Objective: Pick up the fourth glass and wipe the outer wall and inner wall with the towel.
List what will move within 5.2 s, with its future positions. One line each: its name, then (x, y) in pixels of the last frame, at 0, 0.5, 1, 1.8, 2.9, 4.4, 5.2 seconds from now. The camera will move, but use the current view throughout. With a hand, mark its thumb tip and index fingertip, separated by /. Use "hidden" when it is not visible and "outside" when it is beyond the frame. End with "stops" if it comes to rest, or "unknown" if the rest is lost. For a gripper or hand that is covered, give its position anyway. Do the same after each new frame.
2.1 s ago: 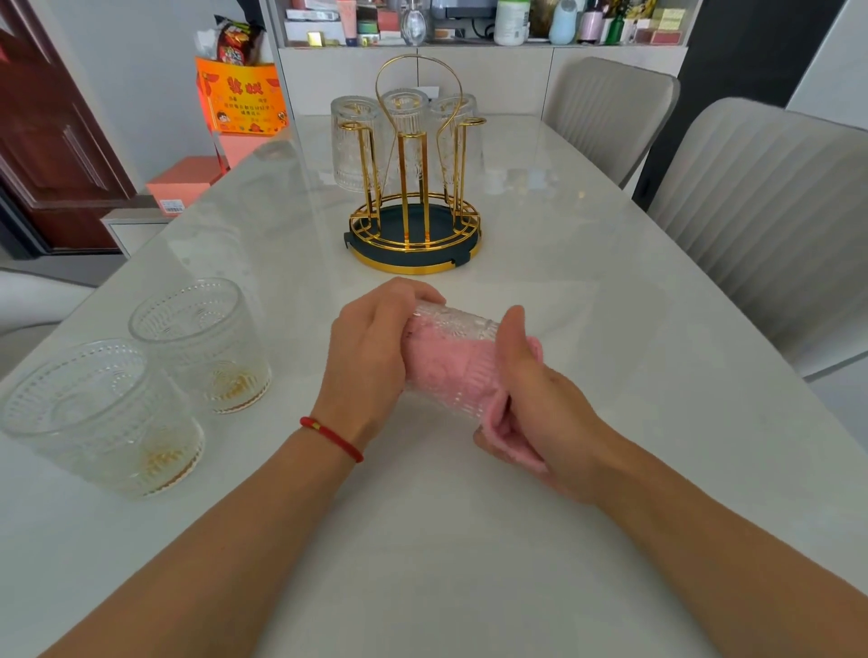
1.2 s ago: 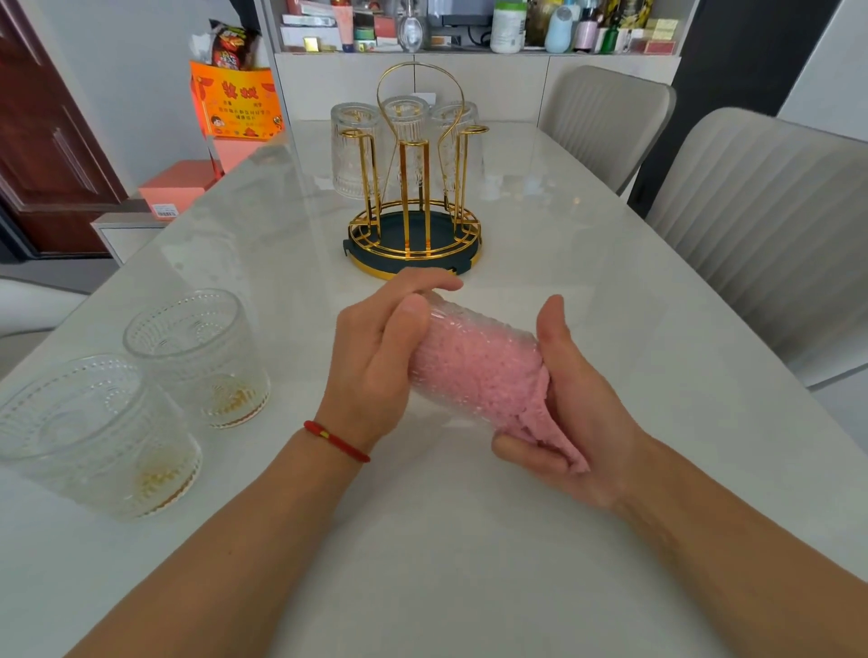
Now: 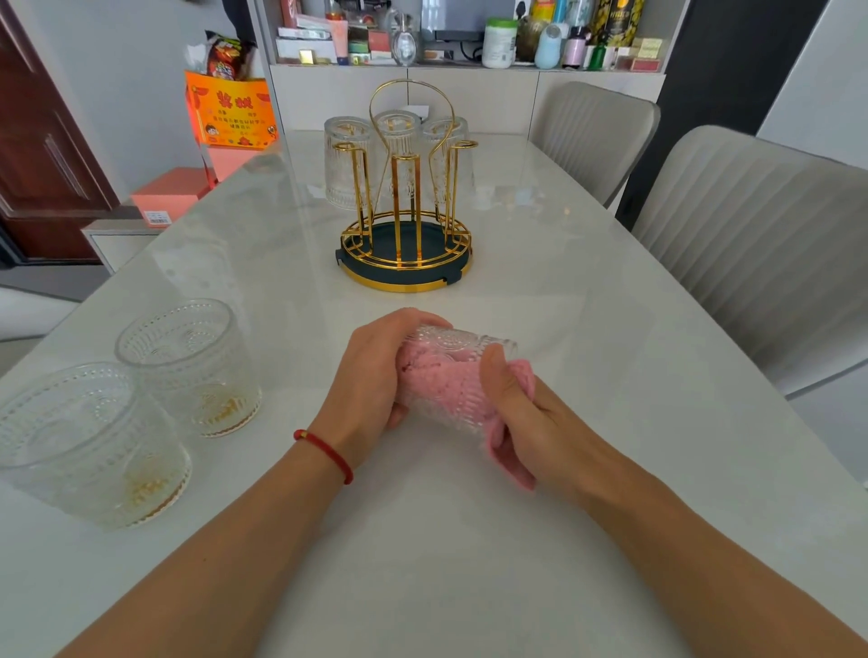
pink towel: (472, 392) (481, 392) (473, 395) (476, 396) (472, 395) (481, 388) (489, 376)
left hand: (410, 308)/(451, 330) (403, 304)/(441, 306) (394, 301)/(437, 320) (392, 306)/(435, 315) (395, 297)/(442, 321) (391, 294)/(435, 308) (380, 300)/(416, 309)
right hand: (494, 344)/(466, 459) (523, 314)/(434, 363) (507, 333)/(481, 434) (512, 316)/(423, 385) (502, 347)/(475, 468) (530, 307)/(426, 387) (541, 312)/(475, 352)

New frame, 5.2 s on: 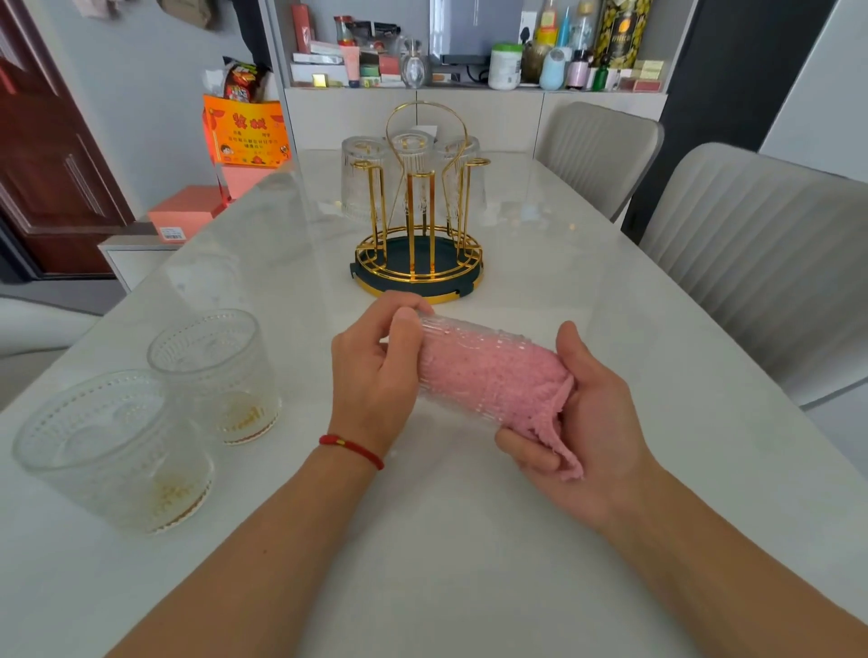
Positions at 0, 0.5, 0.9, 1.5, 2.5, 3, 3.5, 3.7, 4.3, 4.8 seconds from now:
clear embossed glass: (475, 369) (412, 336) (434, 334) (448, 360) (463, 370) (467, 350) (470, 348) (472, 369) (471, 368) (464, 364)
pink towel: (507, 384) (628, 315) (573, 326) (515, 362) (528, 398) (530, 393) (540, 391) (555, 374) (552, 368) (549, 367)
left hand: (400, 310)/(434, 319) (363, 313)/(390, 318) (387, 329)/(405, 346) (397, 327)/(431, 358) (415, 325)/(421, 357) (417, 309)/(444, 350) (418, 306)/(450, 370) (430, 333)/(433, 389) (431, 330)/(440, 392) (425, 317)/(451, 383)
right hand: (557, 322)/(494, 359) (696, 282)/(615, 264) (633, 278)/(552, 281) (500, 349)/(486, 345) (492, 366)/(515, 394) (513, 345)/(530, 387) (523, 341)/(544, 381) (527, 363)/(549, 379) (523, 348)/(548, 367) (526, 339)/(539, 356)

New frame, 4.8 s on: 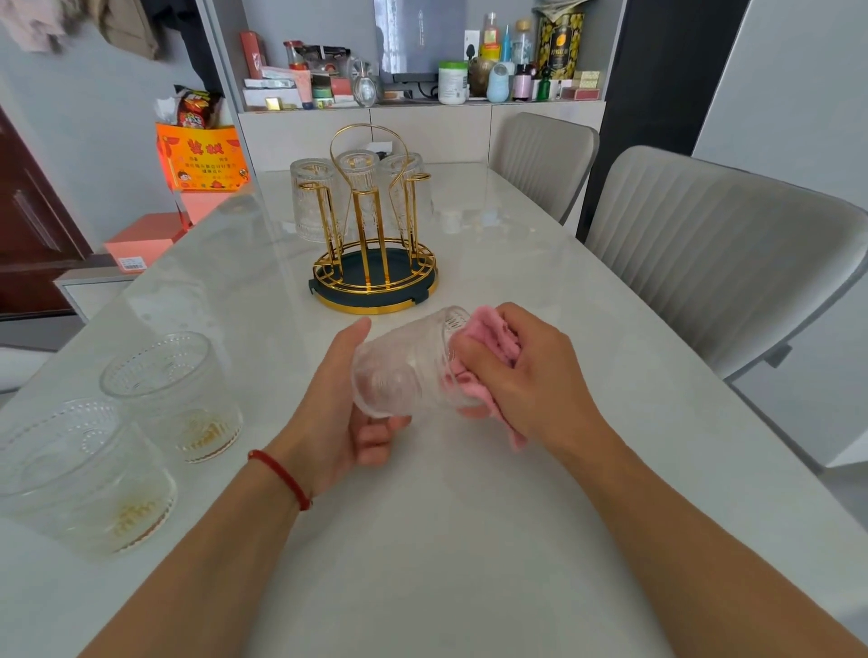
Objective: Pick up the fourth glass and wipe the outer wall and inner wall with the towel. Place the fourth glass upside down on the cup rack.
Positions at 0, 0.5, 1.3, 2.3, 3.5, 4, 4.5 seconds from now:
clear embossed glass: (411, 365) (412, 354) (409, 356) (409, 363) (387, 331) (369, 348) (392, 142)
pink towel: (487, 361) (484, 374) (485, 357) (475, 376) (452, 331) (442, 332) (514, 348)
left hand: (372, 325)/(402, 384) (366, 320)/(394, 374) (357, 311)/(403, 370) (373, 336)/(360, 385) (435, 354)/(395, 292) (440, 373)/(409, 310) (410, 106)/(374, 106)
right hand: (465, 337)/(478, 352) (463, 338)/(473, 359) (466, 325)/(466, 336) (450, 353)/(457, 363) (459, 331)/(433, 281) (477, 379)/(405, 333) (509, 309)/(493, 333)

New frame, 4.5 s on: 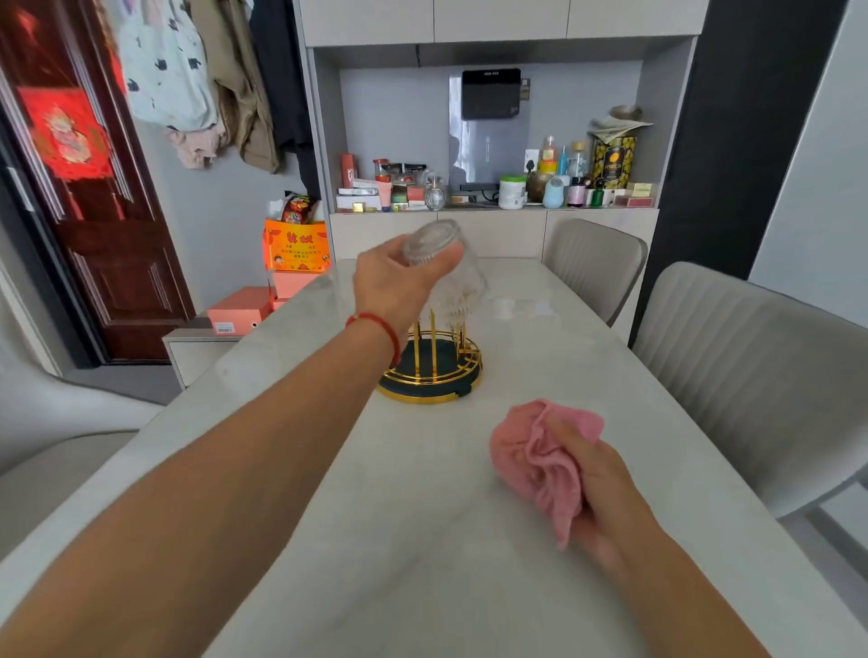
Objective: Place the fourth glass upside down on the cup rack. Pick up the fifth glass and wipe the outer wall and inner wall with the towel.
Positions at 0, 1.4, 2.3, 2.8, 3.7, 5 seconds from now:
clear embossed glass: (446, 269) (461, 319) stops
pink towel: (542, 459) (442, 514) (348, 521) (388, 551) (441, 473) (504, 466)
clear embossed glass: (245, 474) (245, 474) (245, 474) (245, 474) (389, 456) (460, 432)
left hand: (462, 247)/(435, 241) (420, 432)/(431, 414) (360, 432)/(370, 424) (359, 433)/(376, 402) (429, 409)/(399, 375) (459, 440)/(436, 417)
right hand: (539, 420)/(524, 441) (494, 432)/(443, 434) (393, 457)/(387, 445) (396, 459)/(345, 462) (484, 402)/(437, 385) (528, 411)/(469, 413)

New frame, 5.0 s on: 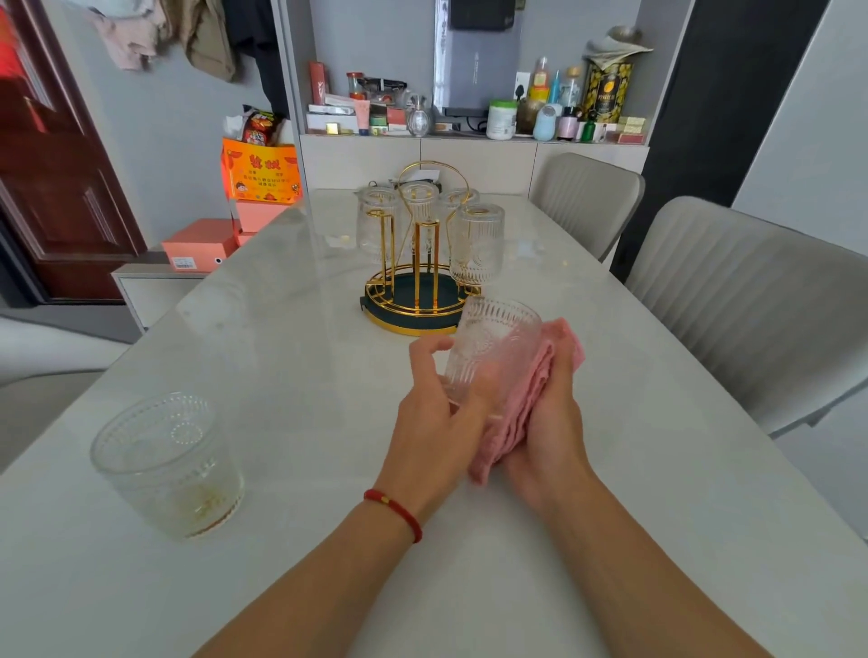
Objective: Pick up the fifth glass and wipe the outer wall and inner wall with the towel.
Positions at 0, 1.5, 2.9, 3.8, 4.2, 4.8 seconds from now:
pink towel: (529, 391) (554, 399) (565, 404) stops
clear embossed glass: (491, 355) (528, 376) (536, 375) stops
left hand: (490, 364)/(461, 342) (521, 380)/(497, 421) (524, 379)/(504, 440) (514, 379)/(498, 459) (501, 373)/(500, 463) (514, 375)/(505, 420)
right hand: (557, 335)/(491, 340) (591, 341)/(525, 341) (593, 337)/(529, 339) (585, 342)/(514, 344) (597, 345)/(523, 341) (594, 352)/(535, 337)

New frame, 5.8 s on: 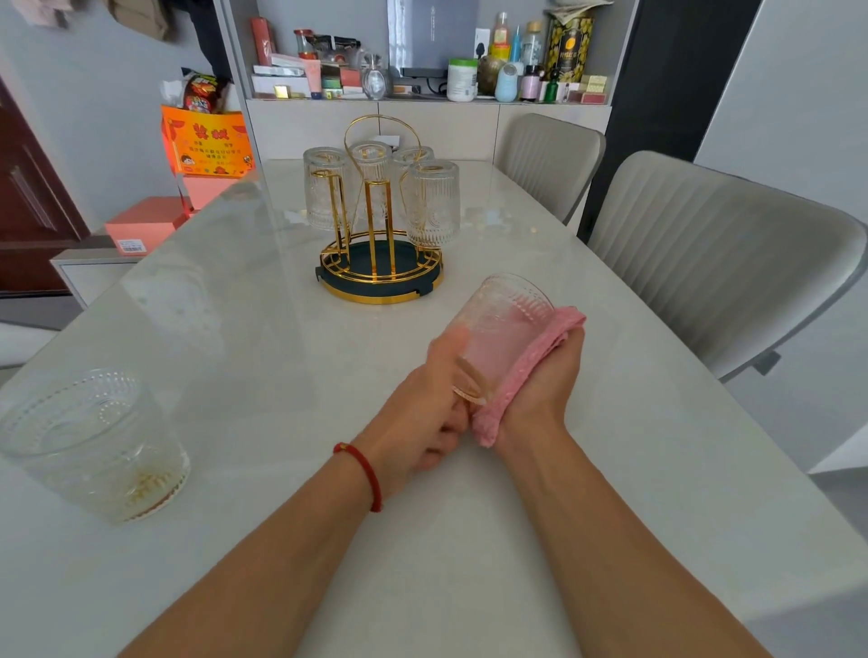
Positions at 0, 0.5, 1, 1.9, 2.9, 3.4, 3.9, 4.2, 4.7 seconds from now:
pink towel: (526, 366) (535, 364) (515, 323) (455, 400) (452, 398) (469, 407) (466, 420) (473, 408) (454, 412)
clear embossed glass: (496, 338) (493, 343) (441, 336) (426, 384) (442, 389) (453, 388) (452, 400) (456, 392) (441, 393)
left hand: (461, 325)/(464, 404) (449, 323)/(465, 403) (379, 311)/(419, 358) (393, 322)/(371, 377) (401, 332)/(420, 362) (396, 313)/(419, 333) (393, 325)/(432, 353) (398, 330)/(442, 323) (378, 320)/(423, 334)
right hand: (564, 315)/(510, 296) (570, 314)/(535, 307) (532, 281)/(485, 299) (410, 503)/(440, 482) (492, 354)/(440, 467) (522, 325)/(440, 397) (505, 357)/(454, 450) (526, 326)/(457, 430) (506, 339)/(462, 417)

